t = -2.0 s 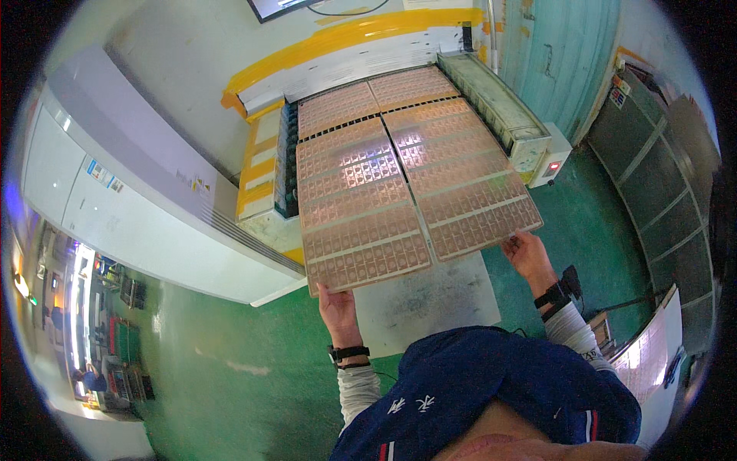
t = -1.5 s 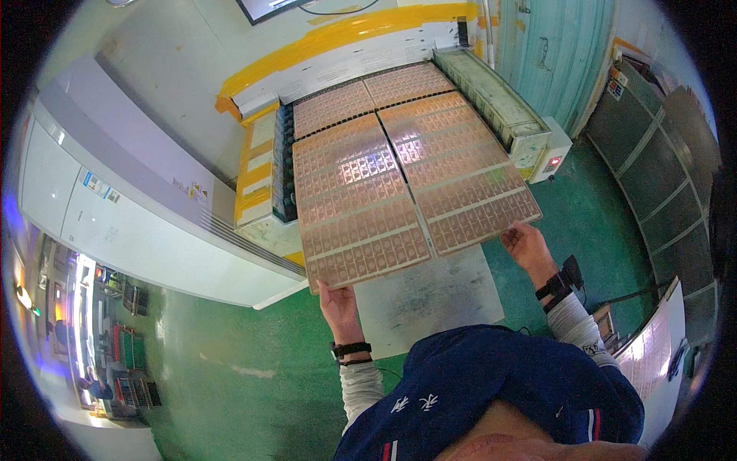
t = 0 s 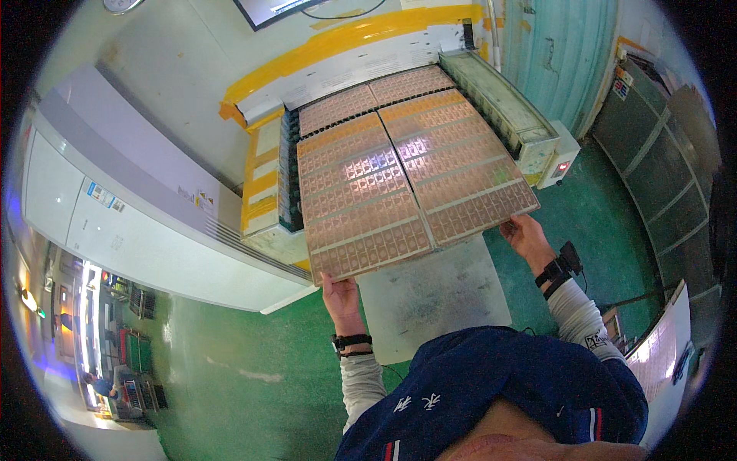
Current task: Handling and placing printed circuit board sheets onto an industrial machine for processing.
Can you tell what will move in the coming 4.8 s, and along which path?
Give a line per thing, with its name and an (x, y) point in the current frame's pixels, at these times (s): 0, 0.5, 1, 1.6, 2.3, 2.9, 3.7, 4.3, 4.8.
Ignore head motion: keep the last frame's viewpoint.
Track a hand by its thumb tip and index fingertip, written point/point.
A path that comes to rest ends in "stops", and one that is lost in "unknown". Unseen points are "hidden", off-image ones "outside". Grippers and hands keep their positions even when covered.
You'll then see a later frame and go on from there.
copper circuit board sheet: (357, 194) (356, 187) (356, 185) (377, 139) stops
copper circuit board sheet: (456, 164) (453, 159) (453, 156) (460, 105) stops
left hand: (322, 273)/(328, 263) (321, 267)/(326, 255) (324, 263)/(329, 255) (361, 272)/(366, 261) (470, 294)/(475, 293) (550, 295)/(554, 298) (622, 333)/(621, 332) stops
right hand: (514, 215)/(511, 212) (513, 210)/(509, 207) (513, 214)/(508, 211) (525, 243)/(519, 242) (597, 307)/(594, 305) (625, 389)/(625, 386) (613, 419)/(613, 417) (617, 416)/(616, 414) (618, 416)/(618, 416)

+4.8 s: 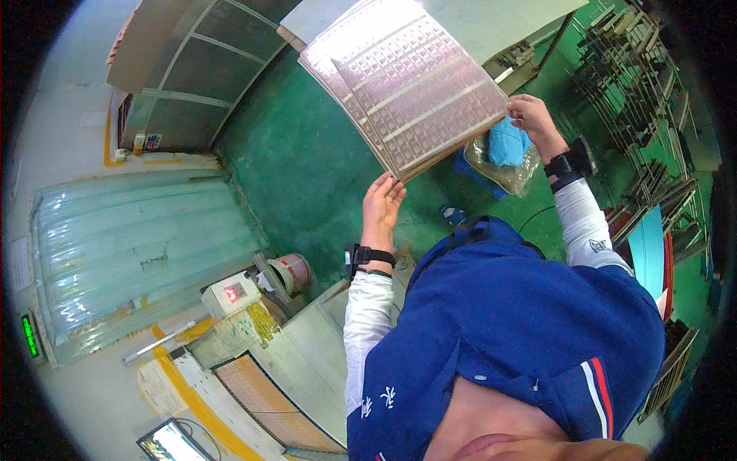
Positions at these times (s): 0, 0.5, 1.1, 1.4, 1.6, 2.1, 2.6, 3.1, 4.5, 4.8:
copper circuit board sheet: (403, 83) (398, 84) (405, 96) (384, 107) (328, 147) (316, 359) (374, 382) (372, 388) (399, 416) (388, 414)
copper circuit board sheet: hidden hidden hidden (314, 112) (258, 169) hidden hidden hidden (350, 377) (324, 359)
left hand: (388, 179)/(389, 175) (385, 165)/(386, 163) (413, 185)/(414, 173) (418, 190)/(416, 167) (397, 223)/(390, 200) (424, 353)/(400, 350) (448, 360)/(429, 360) (441, 375)/(427, 371) (432, 383)/(421, 380) (422, 383)/(411, 381)
right hand: (509, 104)/(509, 102) (513, 104)/(509, 102) (514, 145)/(503, 146) (503, 142)/(493, 138) (468, 134)/(463, 133) (392, 267)/(385, 263) (403, 291)/(400, 291) (386, 308)/(392, 308) (351, 318)/(353, 316) (335, 307)/(338, 305)

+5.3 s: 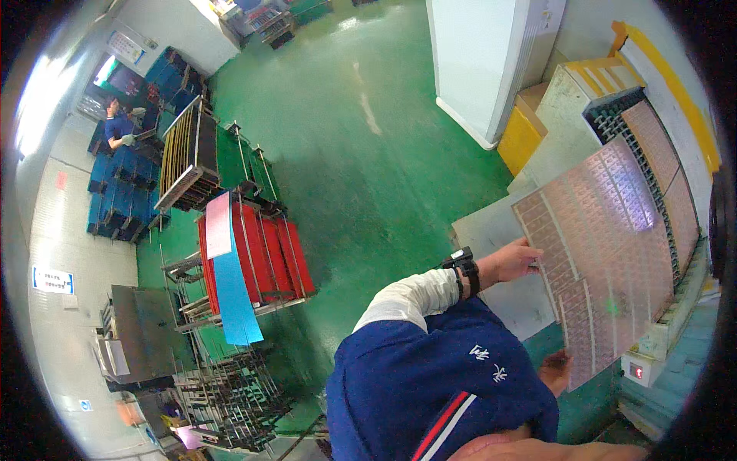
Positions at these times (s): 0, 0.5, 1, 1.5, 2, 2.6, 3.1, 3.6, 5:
copper circuit board sheet: (585, 225) (581, 222) (584, 190) (591, 188) (590, 187) (591, 188) (591, 186) (590, 185) (603, 178)
copper circuit board sheet: (620, 305) (617, 317) (627, 288) (631, 292) (628, 291) (627, 292) (627, 289) (627, 285) (636, 272)
left hand: (540, 251)/(548, 239) (541, 245)/(549, 234) (514, 211)/(518, 205) (520, 203)/(523, 201) (523, 202)/(527, 199) (524, 204)/(526, 198) (524, 202)/(528, 197) (523, 201)/(526, 196) (545, 193)/(547, 187)
right hand: (572, 360)/(568, 355) (579, 369)/(576, 363) (570, 359)/(567, 357) (571, 358)/(568, 355) (571, 353)/(570, 348) (573, 349)/(572, 346) (575, 347)/(573, 343) (577, 345)/(575, 339) (591, 331)/(589, 329)

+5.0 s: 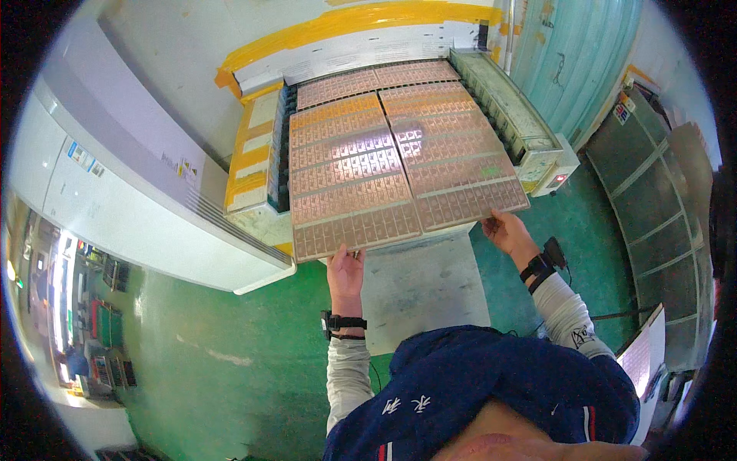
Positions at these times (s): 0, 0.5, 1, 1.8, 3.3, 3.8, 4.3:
copper circuit board sheet: (349, 173) (349, 172) (346, 168) (311, 81) stops
copper circuit board sheet: (450, 153) (452, 154) (449, 150) (463, 116) stops
copper circuit board sheet: (636, 361) (636, 361) (636, 361) (636, 361) (636, 361) (636, 361) (635, 378)
left hand: (344, 248)/(338, 244) (343, 246)/(336, 240) (341, 246)/(335, 239) (370, 280)/(366, 265) (502, 284)/(508, 285) (575, 340)/(575, 341) (576, 346)/(577, 345)
right hand: (495, 210)/(492, 212) (495, 210)/(492, 211) (493, 210)/(488, 212) (506, 205)/(500, 205) (577, 409)/(578, 405) (562, 436)/(563, 433) (562, 436)/(563, 433)

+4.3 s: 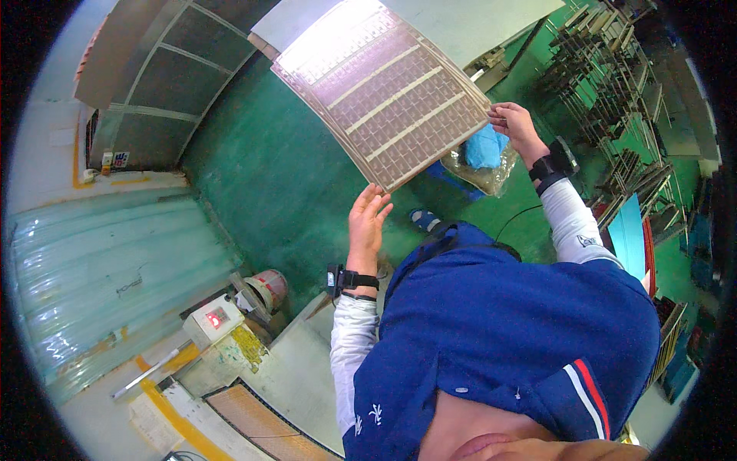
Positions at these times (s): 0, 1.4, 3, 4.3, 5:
copper circuit board sheet: (382, 92) (363, 116) (331, 445) outside outside
copper circuit board sheet: hidden (437, 98) (305, 413) (317, 420) (308, 417)
left hand: (377, 199)/(375, 186) (332, 203)/(334, 197) (401, 428)/(391, 421) (412, 438)/(403, 435) (410, 447)/(405, 447)
right hand: (498, 109)/(491, 107) (476, 111)/(476, 112) (363, 401)/(346, 397) (358, 398)/(362, 401) (343, 394)/(345, 394)

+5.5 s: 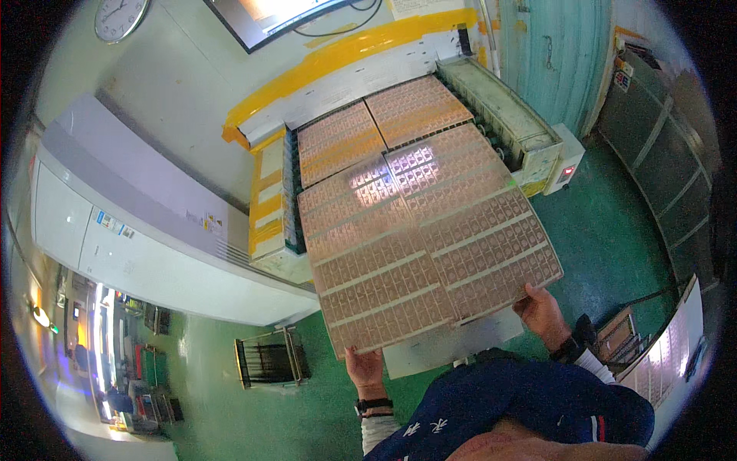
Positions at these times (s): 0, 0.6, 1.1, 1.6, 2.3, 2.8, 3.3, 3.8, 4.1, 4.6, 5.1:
copper circuit board sheet: (371, 251) (384, 252) (379, 247) (372, 242) (370, 236) stops
copper circuit board sheet: (474, 213) (490, 207) (482, 205) (475, 203) (473, 197) stops
left hand: (347, 350)/(353, 336) (369, 341)/(373, 323) (380, 337)/(381, 329) (369, 335)/(366, 325) (361, 327)/(358, 318) (359, 322)/(361, 317) (364, 321)/(362, 308) (361, 318)/(361, 308) stops
right hand: (533, 287)/(524, 283) (547, 276)/(539, 280) (524, 291)/(521, 289) (525, 277)/(517, 280) (517, 262)/(513, 266) stops

